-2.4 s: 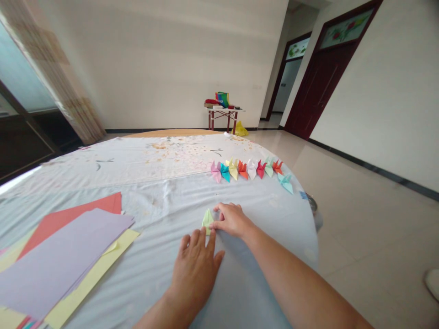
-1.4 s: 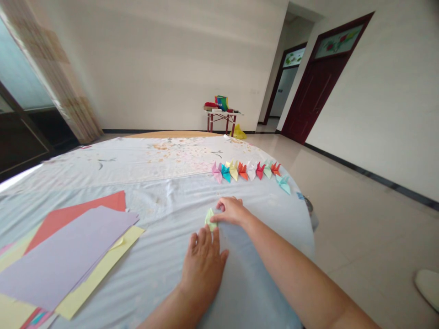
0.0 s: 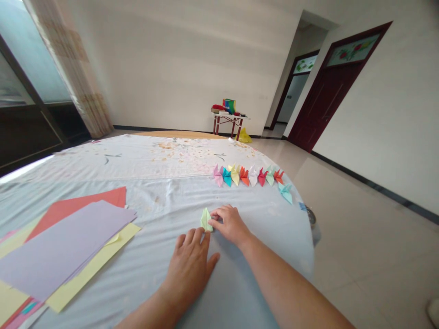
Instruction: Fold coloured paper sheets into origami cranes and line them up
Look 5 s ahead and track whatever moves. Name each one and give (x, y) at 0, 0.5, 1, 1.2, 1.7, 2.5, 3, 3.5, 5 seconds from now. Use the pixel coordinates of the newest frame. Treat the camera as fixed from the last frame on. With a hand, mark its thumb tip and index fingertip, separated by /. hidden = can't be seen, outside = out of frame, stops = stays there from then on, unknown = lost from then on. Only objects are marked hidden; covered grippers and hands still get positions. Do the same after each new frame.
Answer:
light green origami crane: (206, 220) (206, 221) (206, 224) (207, 226) (207, 227) (207, 228) stops
left hand: (215, 253)/(213, 236) (215, 249)/(214, 238) (200, 233)/(201, 219) (201, 234)/(207, 229) (201, 234)/(208, 232) (209, 238)/(208, 237) (206, 240)/(206, 237) (208, 238)/(206, 237) (206, 231)/(204, 230)
right hand: (209, 223)/(210, 219) (210, 222)/(209, 221) (211, 231)/(207, 231) (211, 230)/(204, 235) (213, 232)/(208, 230) (216, 235)/(206, 231) (215, 233)/(214, 236) (214, 232)/(211, 231) (211, 224)/(207, 217)

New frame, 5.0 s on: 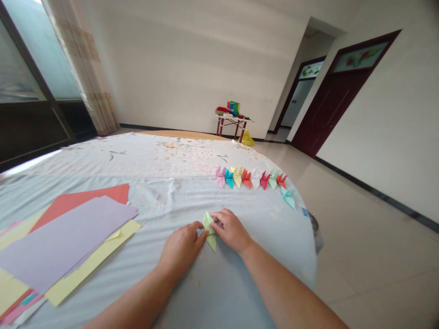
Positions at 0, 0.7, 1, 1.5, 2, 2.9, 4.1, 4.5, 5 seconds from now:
left hand: (206, 231)/(205, 231) (205, 234)/(202, 224) (204, 236)/(203, 220) (206, 239)/(211, 236) (204, 243)/(213, 240) (207, 250)/(216, 239) (203, 237)/(201, 221) (207, 231)/(199, 216) (216, 221)/(218, 219)
right hand: (211, 225)/(208, 217) (212, 230)/(212, 225) (214, 232)/(215, 230) (220, 236)/(216, 235) (224, 233)/(214, 235) (218, 234)/(213, 236) (209, 235)/(207, 219) (202, 228)/(204, 223) (218, 209)/(214, 209)

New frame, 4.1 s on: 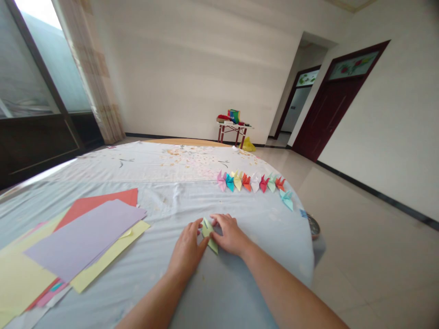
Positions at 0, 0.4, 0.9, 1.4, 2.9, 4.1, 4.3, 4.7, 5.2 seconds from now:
light green origami crane: (209, 234) (208, 232) (212, 225) (213, 230) (211, 237) stops
left hand: (206, 236)/(204, 221) (210, 230)/(203, 217) (218, 220)/(219, 218) (220, 222)/(222, 225) (221, 222)/(217, 230) (220, 218)/(216, 225) (221, 220)/(216, 226) (221, 220)/(217, 224) (219, 221)/(217, 219)
right hand: (212, 234)/(209, 220) (206, 227)/(207, 223) (220, 209)/(216, 210) (219, 211)/(216, 214) (222, 219)/(221, 220) (218, 216)/(218, 216) stops

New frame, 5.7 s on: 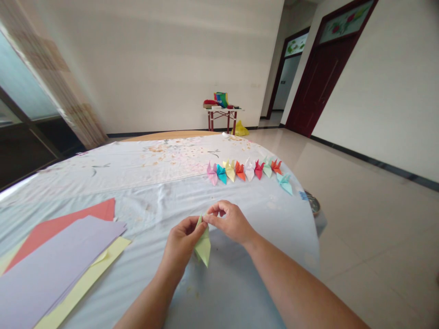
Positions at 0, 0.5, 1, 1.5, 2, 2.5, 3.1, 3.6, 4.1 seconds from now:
light green origami crane: (203, 243) (203, 243) (204, 243) (205, 241) (205, 241) (207, 233) (203, 235) (201, 239) (202, 239)
left hand: (209, 223)/(208, 223) (210, 223)/(209, 224) (211, 223)/(209, 229) (214, 224)/(213, 229) (212, 223)/(211, 227) (215, 230)/(213, 234) (208, 222)/(212, 224) (208, 224)/(212, 230) (209, 224)/(212, 234)

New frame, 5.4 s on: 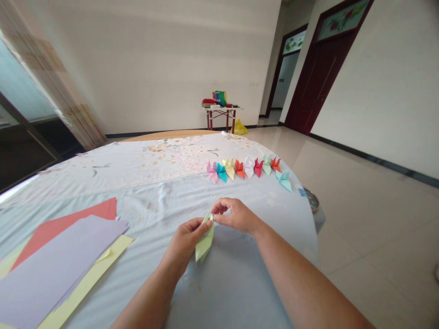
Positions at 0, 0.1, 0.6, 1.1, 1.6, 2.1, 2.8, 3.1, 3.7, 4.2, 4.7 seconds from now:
left hand: (214, 221)/(216, 224) (213, 220)/(216, 223) (209, 217)/(212, 217) (209, 218)/(211, 221) (208, 219)/(211, 221) (208, 218)/(211, 217) (208, 219)/(212, 220) (208, 218)/(212, 216) stops

